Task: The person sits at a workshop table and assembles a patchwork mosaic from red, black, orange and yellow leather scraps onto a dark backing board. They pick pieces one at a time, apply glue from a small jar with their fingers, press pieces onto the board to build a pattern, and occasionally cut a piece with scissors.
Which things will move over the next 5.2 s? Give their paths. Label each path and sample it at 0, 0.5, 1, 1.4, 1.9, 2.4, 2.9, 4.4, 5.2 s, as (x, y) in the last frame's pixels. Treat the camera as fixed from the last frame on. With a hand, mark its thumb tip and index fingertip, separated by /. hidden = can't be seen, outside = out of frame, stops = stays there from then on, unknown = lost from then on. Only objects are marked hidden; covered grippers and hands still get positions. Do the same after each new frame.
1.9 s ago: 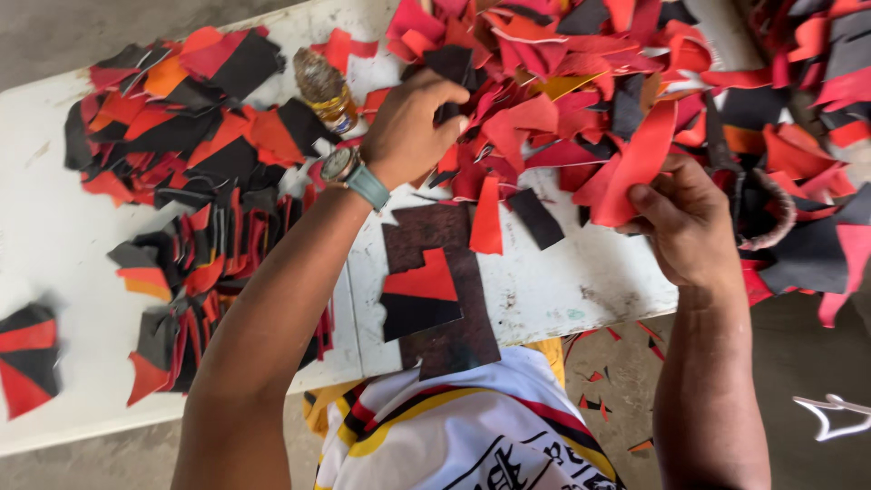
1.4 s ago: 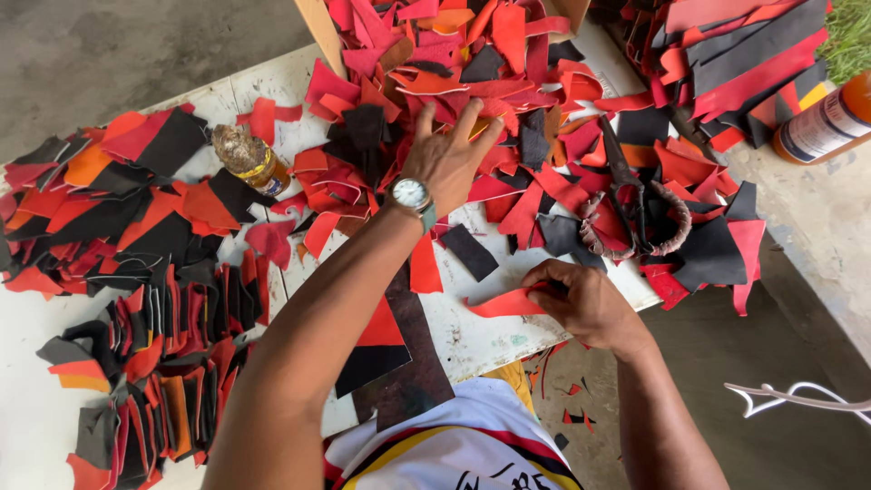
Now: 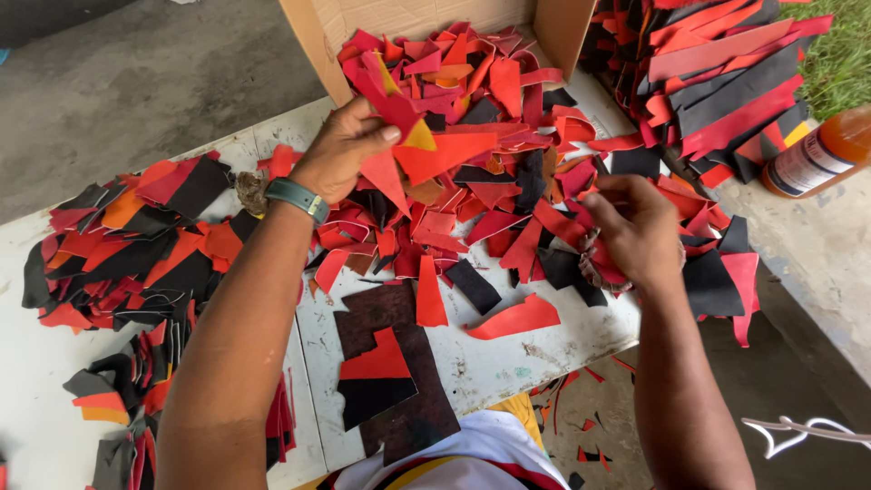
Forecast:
yellow leather triangle: (419, 135) (436, 139) (419, 159) (405, 177) (383, 205) stops
red leather wedge: (442, 152) (526, 166) (417, 329) (520, 260) (426, 327) (409, 336) (409, 333) (409, 333) (417, 350)
jagged red leather scrap: hidden hidden hidden hidden hidden hidden hidden (490, 286) (532, 273)
left hand: (399, 133)/(405, 104) (421, 143)/(420, 134) (414, 150)/(407, 146) (431, 240)/(413, 162) (430, 276)/(423, 239) (444, 243)/(426, 215) (442, 206)/(425, 187) unknown
right hand: (587, 196)/(595, 186) (554, 168)/(563, 170) (445, 368)/(431, 359) (541, 285)/(540, 283) (443, 373)/(434, 366) (443, 374)/(433, 368) (461, 324)/(454, 307) (518, 307)/(517, 283) (547, 282)/(545, 269)

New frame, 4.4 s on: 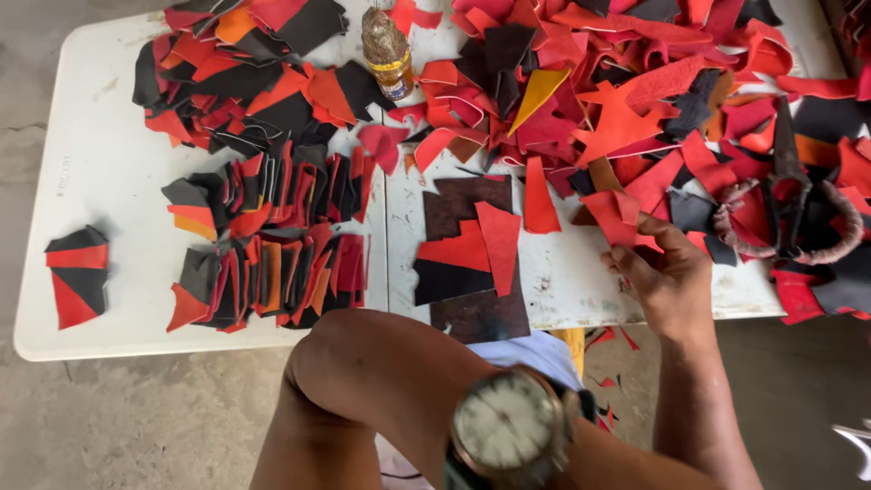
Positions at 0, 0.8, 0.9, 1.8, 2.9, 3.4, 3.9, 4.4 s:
red leather wedge: (499, 242) (503, 263) (505, 262) (567, 237) stops
jagged red leather scrap: (612, 218) (651, 221) (651, 220) (641, 243) stops
handful of red leather scraps: hidden hidden hidden hidden (603, 41) (606, 70) outside (627, 93)
right hand: (619, 252)/(626, 227) (658, 237)/(661, 222) (656, 236)/(661, 219) (644, 241)/(652, 231) (675, 224)/(702, 194) (682, 47)/(742, 28) outside (777, 137)/(777, 94)

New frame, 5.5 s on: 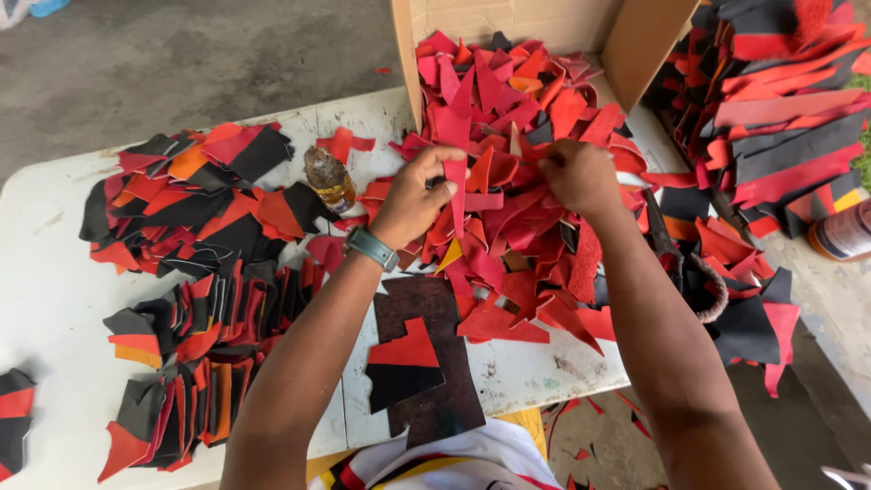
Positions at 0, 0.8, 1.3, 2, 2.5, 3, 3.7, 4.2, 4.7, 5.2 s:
long tapered pink-red leather strip: (455, 152) (460, 176) (449, 192) (433, 236) (427, 296) (438, 302) (438, 301) (435, 303) (420, 269) (487, 266)
left hand: (454, 187)/(461, 158) (459, 202)/(464, 166) (452, 206)/(454, 189) (439, 255)/(438, 238) (426, 295)/(423, 282) (434, 291)/(418, 294) (434, 290)/(412, 294) (431, 291)/(409, 296) (412, 258)/(419, 256) (480, 256)/(484, 255)
right hand: (541, 161)/(548, 147) (594, 207)/(592, 183) (663, 221)/(681, 204) (612, 323)/(625, 335) (642, 326)/(652, 326) (644, 317)/(647, 332) (639, 307)/(645, 330) (637, 308)/(634, 321) (637, 316)/(636, 333) (626, 323)/(624, 342)

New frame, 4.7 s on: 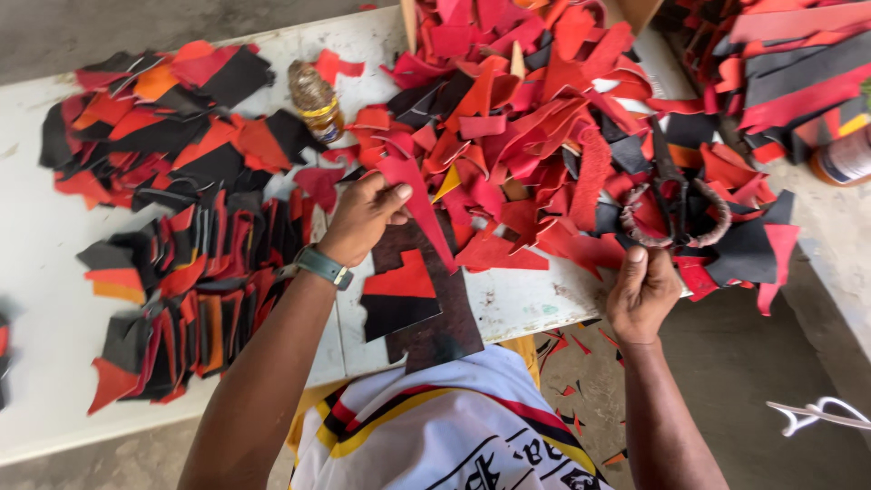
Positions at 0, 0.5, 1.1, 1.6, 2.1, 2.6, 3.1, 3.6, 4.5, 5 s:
red and black leather patchwork piece: (399, 295) (399, 295) (399, 295) (399, 295) (399, 295) (399, 295) (395, 293) (383, 299) (362, 306) (362, 306)
yellow leather triangle: (448, 182) (448, 182) (448, 182) (448, 182) (540, 113) (505, 175) (483, 209) (449, 271) (447, 274) (407, 292)
small glass glue jar: (324, 120) (324, 120) (324, 120) (324, 120) (324, 120) (324, 120) (324, 120) (324, 120) (324, 120) (360, 122)
long tapered pink-red leather strip: (415, 201) (496, 192) (418, 199) (371, 194) (380, 184) (414, 159) (397, 183) stops
left hand: (406, 192)/(413, 191) (478, 188)/(482, 188) (404, 182)/(410, 188) (370, 185)/(374, 181) (382, 178)/(387, 173) (418, 156)/(413, 155) (406, 298)/(384, 251) (412, 311)/(393, 270) (416, 312)/(399, 270) unknown
right hand: (638, 246)/(634, 265) (626, 254)/(622, 274) (624, 255)/(626, 285) (467, 184)/(472, 167) (568, 90)/(569, 97) (518, 205)/(539, 125) (489, 224)/(481, 206) (460, 270)/(462, 242) (455, 279)/(465, 236) (522, 386)/(539, 342)

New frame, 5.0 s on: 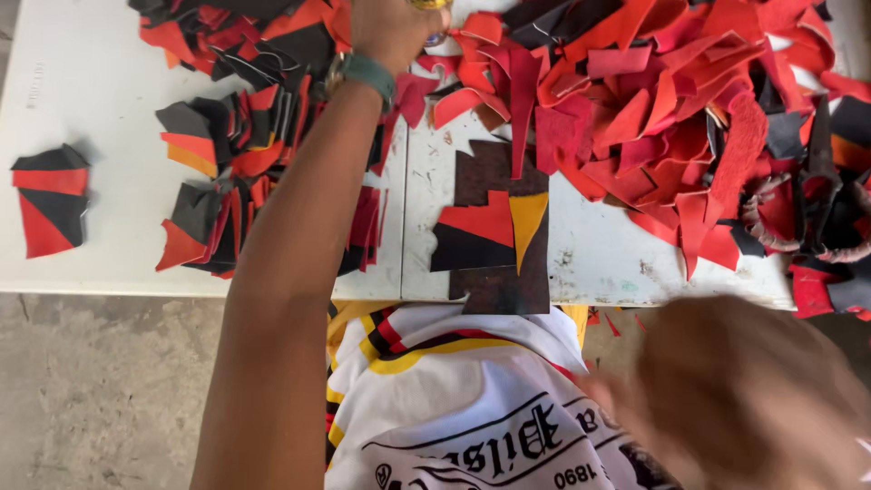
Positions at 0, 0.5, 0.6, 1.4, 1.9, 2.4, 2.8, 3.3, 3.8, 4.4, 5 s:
red and black leather patchwork piece: (475, 233) (475, 233) (475, 233) (475, 233) (475, 233) (475, 233) (457, 240) (436, 245) (423, 249) (445, 264) (451, 257)
small glass glue jar: (472, 28) (524, 37) (577, 64) (533, 174) (415, 129) stops
glue-crusted jar lid: hidden (526, 6) (585, 31) (649, 161) (594, 243) (577, 249) stops
right hand: (609, 360)/(651, 321) (589, 131)/(685, 34) (547, 76)/(601, 13) (643, 167)/(690, 114) (561, 273)/(582, 217) (524, 153)/(486, 112) (461, 136)/(419, 133) (469, 137)/(434, 135) (496, 130)/(443, 125) (532, 209)/(483, 185) (528, 212)/(472, 169)

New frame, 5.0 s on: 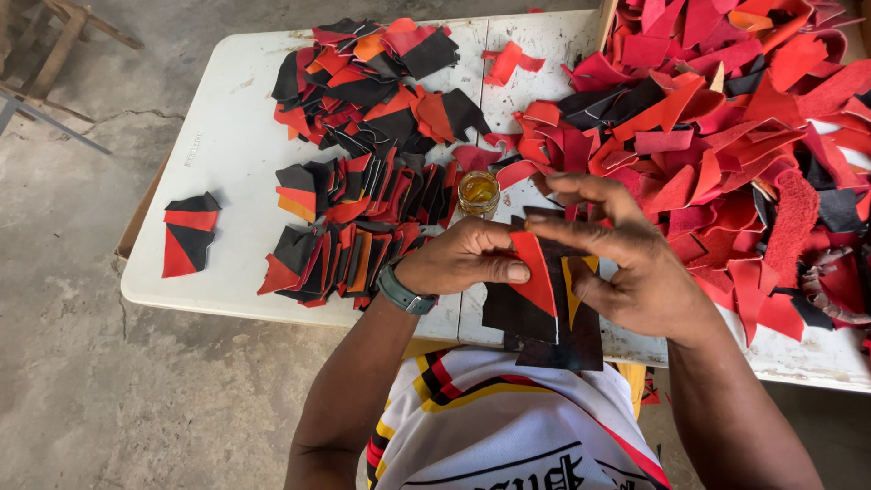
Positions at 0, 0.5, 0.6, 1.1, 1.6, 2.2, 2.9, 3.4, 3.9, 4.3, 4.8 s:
red and black leather patchwork piece: (523, 287) (528, 274) (524, 268) (512, 262) (512, 253) (409, 237) (343, 259) (416, 253) (477, 267) (472, 312) (475, 323)
left hand: (522, 274)/(539, 269) (518, 260)/(531, 260) (515, 257)/(528, 256) (506, 246)/(518, 241) (501, 241)/(511, 234) (423, 222)/(429, 220) (421, 244)/(426, 241) (471, 232)/(481, 226) (491, 252)/(503, 246) (512, 295)/(527, 285) (516, 306)/(536, 294)
right hand: (583, 272)/(534, 231) (595, 285)/(550, 258) (600, 293)/(558, 271) (596, 313)/(556, 286) (600, 313)/(565, 295) (544, 242)/(528, 206) (521, 211)/(491, 204) (588, 294)/(552, 268) (592, 318)/(552, 302) (592, 301)/(547, 276) (587, 293)/(536, 263)

